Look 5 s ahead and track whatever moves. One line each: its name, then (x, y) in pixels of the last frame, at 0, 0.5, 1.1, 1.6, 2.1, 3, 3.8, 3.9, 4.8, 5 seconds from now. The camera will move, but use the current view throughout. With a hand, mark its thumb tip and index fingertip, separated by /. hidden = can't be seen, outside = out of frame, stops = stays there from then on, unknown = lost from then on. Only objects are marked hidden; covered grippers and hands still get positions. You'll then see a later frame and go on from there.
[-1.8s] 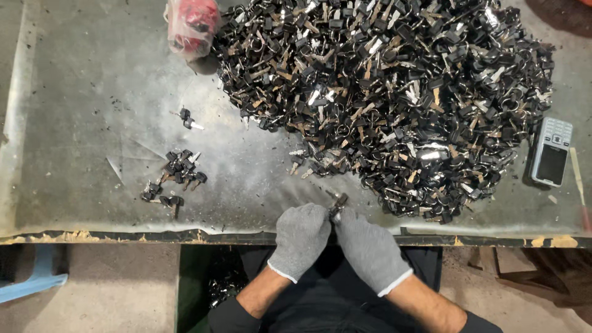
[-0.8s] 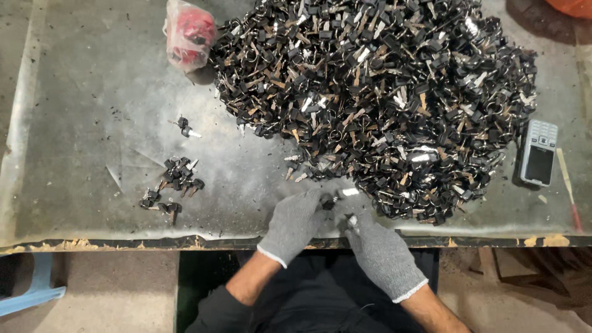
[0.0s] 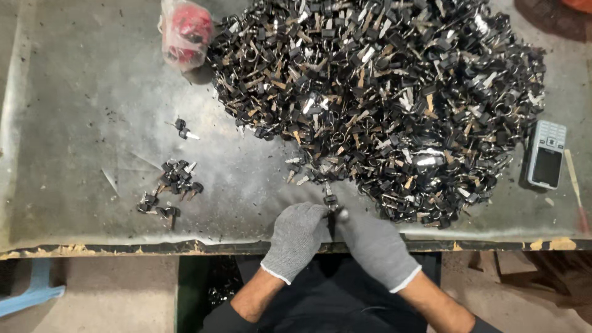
black-headed keys on a ring: hidden hidden hidden hidden hidden (315, 168) (330, 208) (330, 209) (332, 202) (332, 204)
small metal hand tool: (342, 215) (339, 213) (338, 216) (338, 218) (341, 219) (339, 215) (344, 216) (350, 202) (342, 216) (339, 217)
left hand: (321, 219)/(323, 206) (320, 217)/(322, 213) (318, 220)/(322, 200) (321, 224)/(324, 216) (326, 226)/(325, 222) (308, 182)/(312, 167) (319, 210)/(325, 190) (319, 212)/(326, 193) (320, 221)/(325, 208) (322, 223)/(326, 213)
right hand: (347, 222)/(344, 192) (339, 225)/(342, 188) (345, 221)/(349, 187) (344, 228)/(352, 207) (343, 231)/(348, 211) (339, 226)/(343, 193) (342, 225)/(345, 199) (349, 216)/(356, 210) (340, 229)/(340, 191) (342, 224)/(352, 219)

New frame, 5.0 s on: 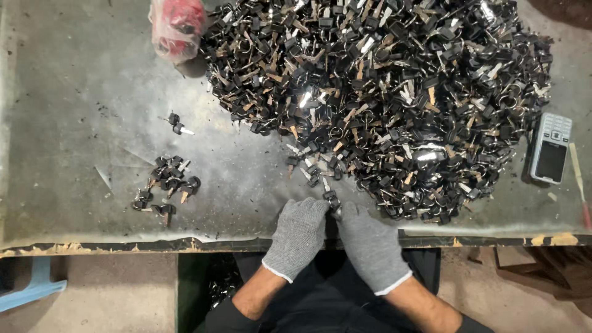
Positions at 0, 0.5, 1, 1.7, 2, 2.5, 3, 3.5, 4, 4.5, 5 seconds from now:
small metal hand tool: (338, 213) (337, 213) (352, 197) (340, 211) (340, 214) (339, 217) (353, 218) (347, 216) (338, 210) hidden hidden
left hand: (321, 218)/(325, 208) (320, 220)/(325, 208) (318, 222)/(328, 201) (322, 218)/(327, 195) (319, 223)/(330, 199) (325, 222)/(323, 226) (323, 221)/(326, 203) (326, 211)/(324, 197) (324, 214)/(324, 203) (325, 209)/(329, 191) (324, 210)/(325, 197)
right hand: (341, 219)/(351, 215) (348, 223)/(353, 221) (348, 209)/(359, 198) (354, 217)/(355, 188) (332, 226)/(341, 202) (344, 227)/(352, 223) (351, 231)/(356, 195) (350, 228)/(359, 212) (337, 220)/(344, 186) (352, 211)/(353, 184) (356, 211)/(355, 186)

